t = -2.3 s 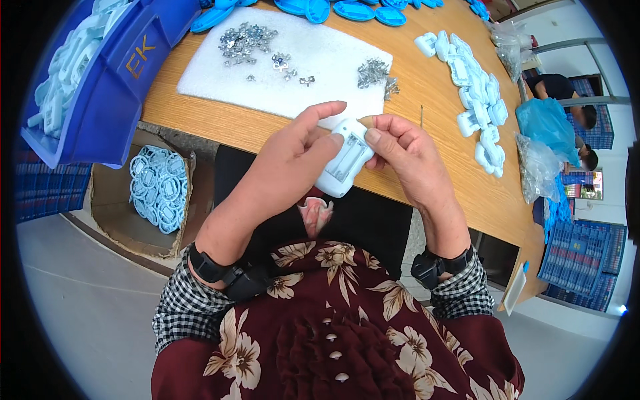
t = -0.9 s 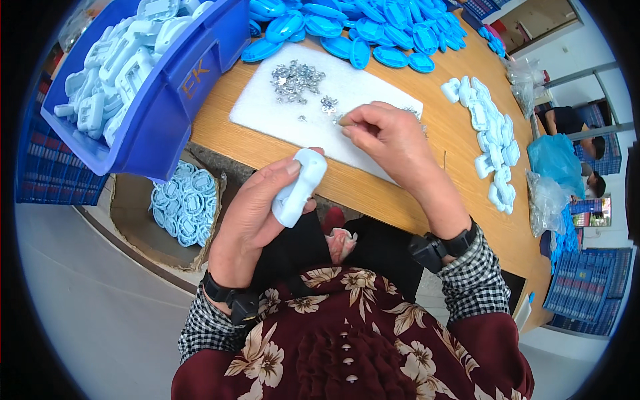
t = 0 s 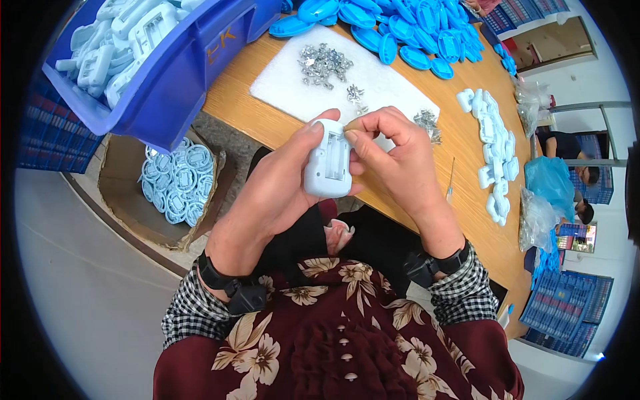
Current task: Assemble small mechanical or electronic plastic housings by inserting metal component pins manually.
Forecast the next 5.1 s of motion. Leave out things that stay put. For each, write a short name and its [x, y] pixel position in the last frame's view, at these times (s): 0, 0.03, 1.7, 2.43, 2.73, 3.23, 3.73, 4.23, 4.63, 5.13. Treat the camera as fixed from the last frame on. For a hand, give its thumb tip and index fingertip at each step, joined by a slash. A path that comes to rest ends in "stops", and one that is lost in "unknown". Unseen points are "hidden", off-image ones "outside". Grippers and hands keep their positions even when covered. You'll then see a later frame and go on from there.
light blue plastic battery housing: [329, 160] [330, 161] [358, 186] [343, 190] [352, 194] [232, 110] hidden hidden hidden hidden
light blue plastic battery housing: [465, 100] [465, 100] [465, 100] [465, 100] [465, 100] [465, 100] [465, 100] [465, 100] [471, 98] [485, 161]
left hand: [310, 125]/[341, 121] [313, 125]/[342, 122] [355, 167]/[362, 143] [340, 160]/[373, 177] [353, 164]/[385, 183] [218, 37]/[303, 41] outside [464, 149]/[458, 133] [469, 110]/[477, 97] [490, 170]/[494, 155]
right hand: [353, 139]/[355, 133] [353, 141]/[355, 134] [382, 171]/[374, 161] [376, 175]/[377, 174] [386, 175]/[386, 174] [459, 193]/[452, 191] [468, 205]/[463, 205] [474, 213]/[470, 213] [466, 219]/[464, 220] [465, 223]/[465, 220]

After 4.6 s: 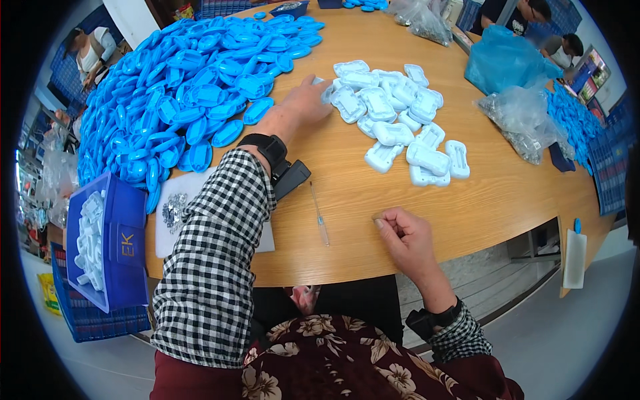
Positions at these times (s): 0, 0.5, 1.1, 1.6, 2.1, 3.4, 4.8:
light blue plastic battery housing: [324, 90] [349, 149] [339, 244] [209, 257] [218, 268] [206, 250] [238, 261]
small metal battery contact: hidden hidden hidden hidden [217, 222] [211, 243] [230, 248]
left hand: [327, 105]/[327, 83] [353, 157]/[351, 134] [338, 259]/[344, 217] [201, 245]/[217, 227] [219, 267]/[232, 253] [203, 242]/[212, 225] [217, 261]/[236, 232]
right hand: [378, 224]/[380, 224] [379, 229]/[380, 224] [359, 256]/[354, 243] [261, 237]/[266, 229] [231, 209]/[233, 201] [215, 242]/[225, 239] [242, 250]/[243, 243]

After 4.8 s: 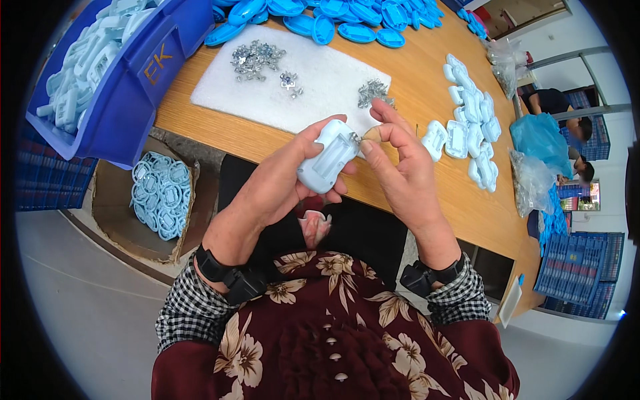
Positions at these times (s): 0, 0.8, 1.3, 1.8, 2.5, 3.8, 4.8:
light blue plastic battery housing: [328, 157] [336, 166] [338, 180] [322, 178] [342, 173] [268, 133] [278, 139]
small metal battery contact: [355, 138] [348, 149] hidden hidden hidden hidden hidden
left hand: [316, 144]/[342, 125] [326, 148]/[343, 132] [328, 158]/[342, 138] [330, 158]/[352, 170] [305, 137]/[324, 125] [279, 119]/[285, 99] [299, 130]/[297, 104]
right hand: [365, 147]/[366, 141] [360, 151]/[357, 142] [362, 167]/[354, 155] [350, 162]/[354, 160] [364, 185]/[363, 166] [327, 120]/[330, 113] [364, 124]/[369, 122]

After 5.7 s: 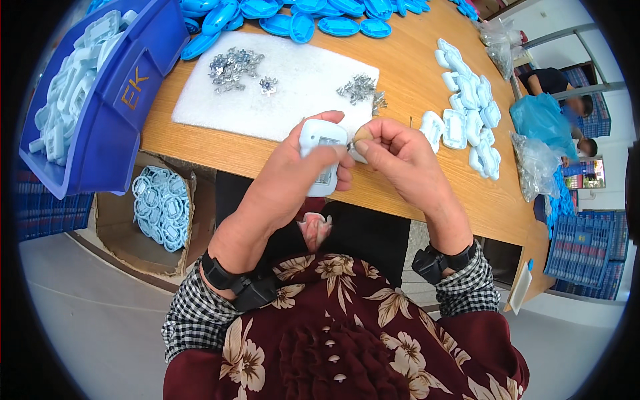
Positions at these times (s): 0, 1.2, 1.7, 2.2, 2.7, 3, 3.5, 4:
light blue plastic battery housing: [321, 157] [334, 179] [347, 184] [329, 186] [315, 181] [253, 169] [232, 177] [220, 147]
small metal battery contact: [351, 146] [342, 163] hidden hidden hidden hidden hidden hidden
small metal battery contact: hidden hidden hidden hidden hidden hidden [251, 75] [249, 98]
left hand: [335, 140]/[343, 121] [317, 139]/[351, 150] [329, 153]/[343, 140] [332, 167]/[357, 154] [309, 150]/[343, 152] [238, 141]/[270, 124] [233, 161]/[255, 135] [223, 126]/[240, 108]
right hand: [359, 144]/[355, 147] [366, 176]/[354, 160] [360, 155]/[355, 151] [362, 173]/[354, 160] [369, 157]/[365, 149] [363, 122]/[364, 117] [263, 82]/[263, 75] [259, 101]/[261, 98]

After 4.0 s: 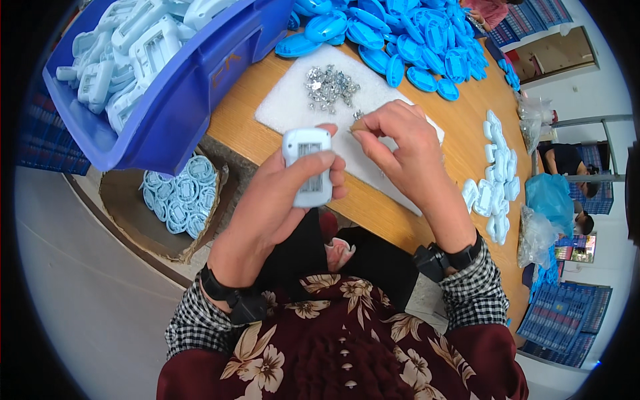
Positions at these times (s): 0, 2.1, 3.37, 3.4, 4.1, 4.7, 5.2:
light blue plastic battery housing: [308, 167] [371, 212] [335, 199] [327, 194] hidden hidden hidden
left hand: [327, 152]/[334, 133] [370, 196]/[378, 172] [339, 157]/[386, 170] [324, 142]/[378, 156] outside [463, 261]/[465, 250] [472, 211]/[486, 177]
right hand: [360, 137]/[363, 134] [396, 197]/[385, 190] [418, 208]/[417, 207] [419, 209]/[418, 208] [450, 215]/[447, 216] [473, 232]/[470, 231] [462, 241]/[456, 239]

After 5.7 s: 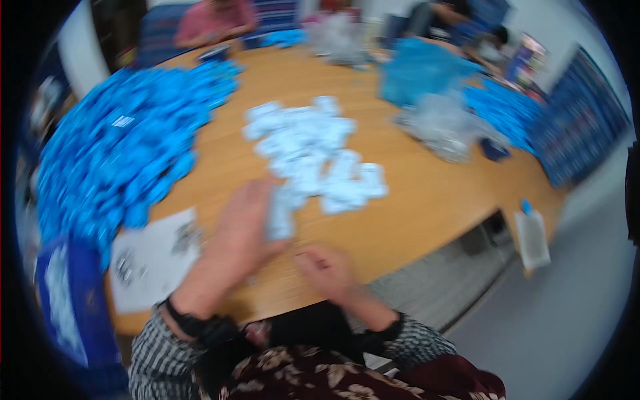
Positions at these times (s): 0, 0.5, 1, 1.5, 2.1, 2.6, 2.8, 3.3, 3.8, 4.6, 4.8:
light blue plastic battery housing: [279, 214] [303, 260] [221, 291] [153, 318] [140, 302] [143, 309] [147, 312] [162, 313] [170, 310] stops
small metal battery contact: hidden hidden hidden hidden [142, 290] [136, 298] [140, 300] [147, 300] [152, 301] [160, 297] [160, 297]
left hand: [281, 239]/[274, 176] [298, 290]/[273, 232] [204, 287]/[222, 263] [140, 308]/[157, 290] [134, 298]/[141, 278] [134, 304]/[143, 281] [134, 305]/[147, 283] [135, 297]/[155, 287] [144, 292]/[166, 290] [143, 293]/[164, 283] [143, 293]/[164, 283]
right hand: [300, 259]/[298, 257] [305, 248]/[302, 226] [225, 301]/[204, 257] [148, 263]/[150, 255] [144, 289]/[139, 280] [137, 299]/[142, 298] [141, 300]/[147, 300] [151, 300]/[148, 293] [161, 299]/[154, 296] [166, 304]/[151, 298] [165, 303]/[151, 297]

